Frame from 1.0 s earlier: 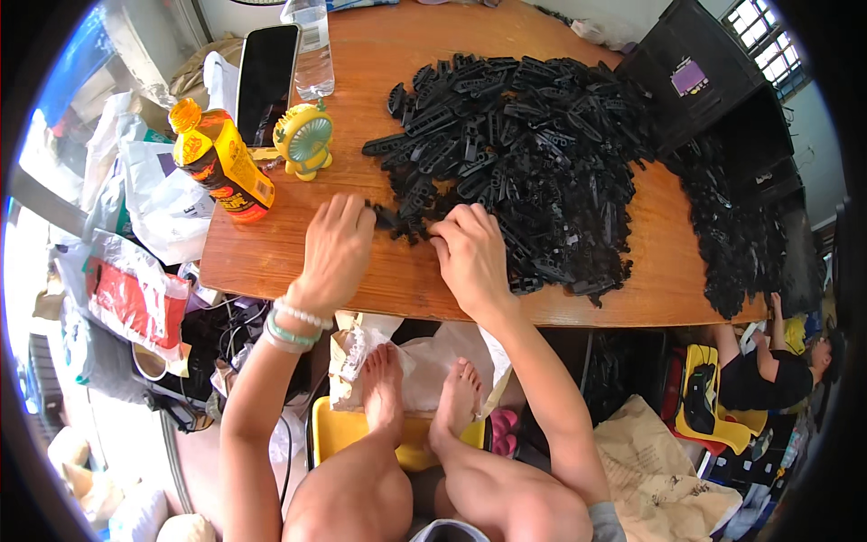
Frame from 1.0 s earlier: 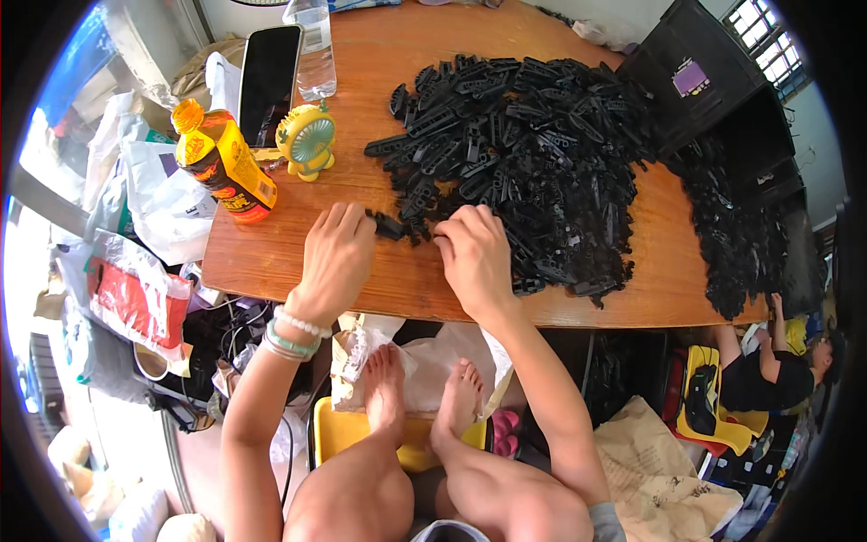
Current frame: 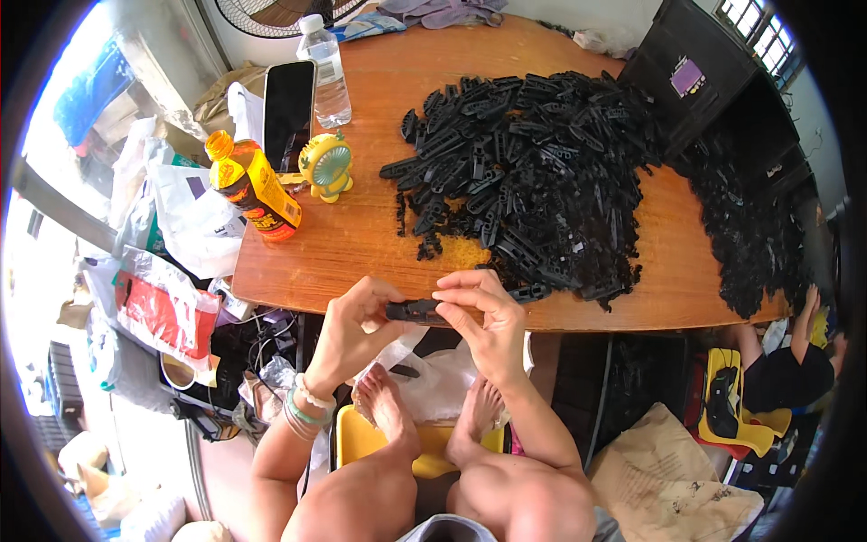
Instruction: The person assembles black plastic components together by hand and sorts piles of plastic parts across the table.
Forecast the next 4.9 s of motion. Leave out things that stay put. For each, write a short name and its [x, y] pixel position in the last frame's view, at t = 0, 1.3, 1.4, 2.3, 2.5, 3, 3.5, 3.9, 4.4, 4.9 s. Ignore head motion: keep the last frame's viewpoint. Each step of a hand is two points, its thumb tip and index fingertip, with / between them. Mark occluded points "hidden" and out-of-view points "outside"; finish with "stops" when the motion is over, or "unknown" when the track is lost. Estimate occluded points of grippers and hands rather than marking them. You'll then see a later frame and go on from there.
long black plastic shell: [415, 312] [393, 368] hidden hidden hidden hidden hidden hidden hidden hidden
long black plastic shell: [402, 168] [406, 172] [406, 172] [445, 322] [453, 315] [452, 336] [446, 337] [444, 367] hidden hidden
long black plastic shell: hidden hidden hidden [411, 200] [411, 200] [411, 200] [411, 200] [411, 200] [404, 197] [460, 300]
small black plastic insert: hidden hidden hidden [460, 321] [476, 310] [465, 333] [462, 336] hidden hidden hidden
small black plastic insert: hidden hidden hidden [420, 258] [420, 258] [420, 258] [420, 258] [420, 258] [449, 276] [482, 298]
left hand: [403, 324]/[392, 299] [391, 176]/[408, 155] [392, 195]/[407, 176] [449, 337]/[447, 307] [456, 336]/[451, 311] [459, 350]/[449, 320] [447, 349]/[443, 330] [397, 232]/[390, 221] [399, 201]/[396, 210] [441, 290]/[447, 278]
right hand: [438, 307]/[437, 296] [423, 249]/[432, 246] [429, 257]/[436, 254] [470, 326]/[473, 313] [481, 325]/[484, 312] [477, 332]/[479, 322] [460, 348]/[466, 327] [459, 307]/[458, 296] [464, 253]/[464, 243] [497, 299]/[490, 287]

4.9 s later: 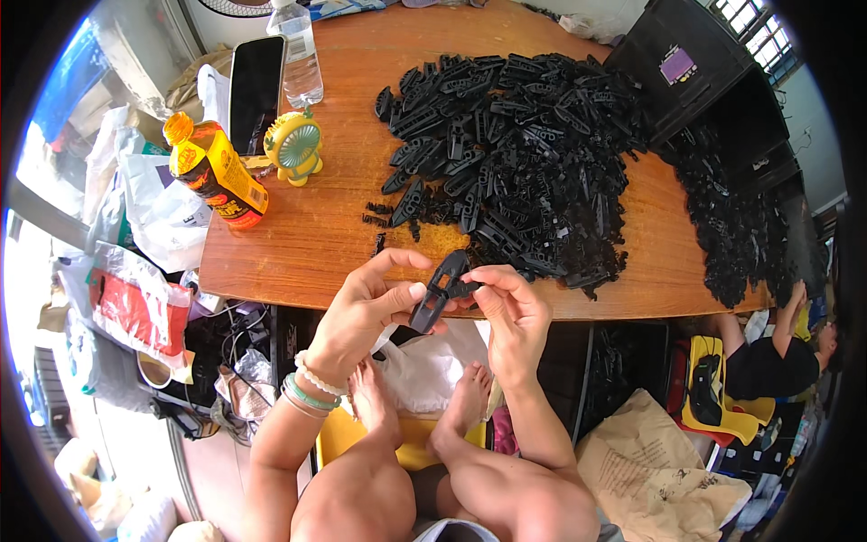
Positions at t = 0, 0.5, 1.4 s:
long black plastic shell: [439, 291] [442, 322] [431, 314]
small black plastic insert: [463, 289] [458, 301] [444, 313]
left hand: [418, 279]/[424, 266] [437, 330]/[437, 280] [425, 324]/[419, 305]
right hand: [479, 288]/[471, 275] [470, 304]/[465, 288] [457, 321]/[460, 298]

